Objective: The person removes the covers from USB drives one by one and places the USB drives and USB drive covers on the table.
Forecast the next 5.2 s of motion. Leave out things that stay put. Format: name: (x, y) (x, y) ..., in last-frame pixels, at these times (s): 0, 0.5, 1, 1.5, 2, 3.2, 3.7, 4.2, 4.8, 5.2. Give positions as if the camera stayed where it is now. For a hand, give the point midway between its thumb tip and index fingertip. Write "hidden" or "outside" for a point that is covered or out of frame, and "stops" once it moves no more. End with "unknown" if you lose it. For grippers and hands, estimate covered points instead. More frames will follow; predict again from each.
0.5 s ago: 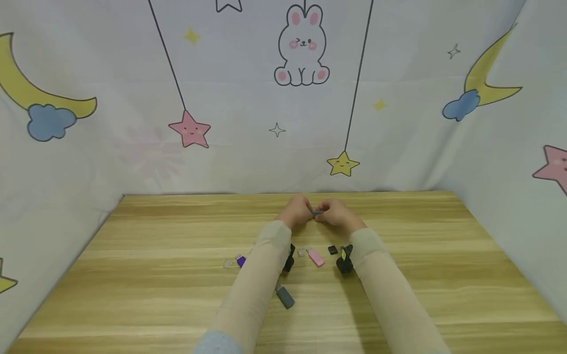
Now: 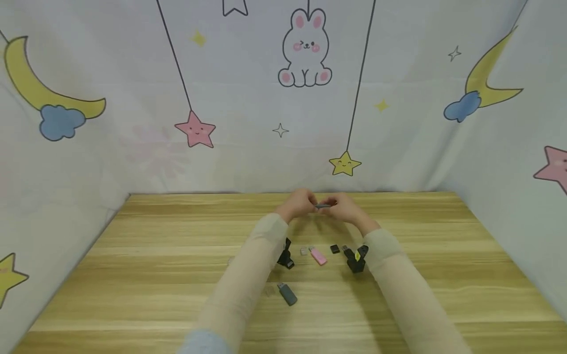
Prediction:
gray USB drive: (324, 206) (330, 214) (327, 242) (322, 281) (321, 298) (327, 286) (328, 273) (328, 271) (327, 277) (328, 278)
clear USB drive cover: hidden (319, 214) (314, 242) (310, 281) (309, 297) (295, 278) (298, 267) hidden hidden hidden
left hand: (312, 209) (317, 219) (314, 246) (309, 283) (310, 301) (295, 279) (297, 269) (304, 267) (309, 275) (308, 277)
right hand: (314, 209) (319, 218) (315, 245) (309, 284) (307, 301) (319, 284) (323, 274) (321, 271) (320, 276) (321, 277)

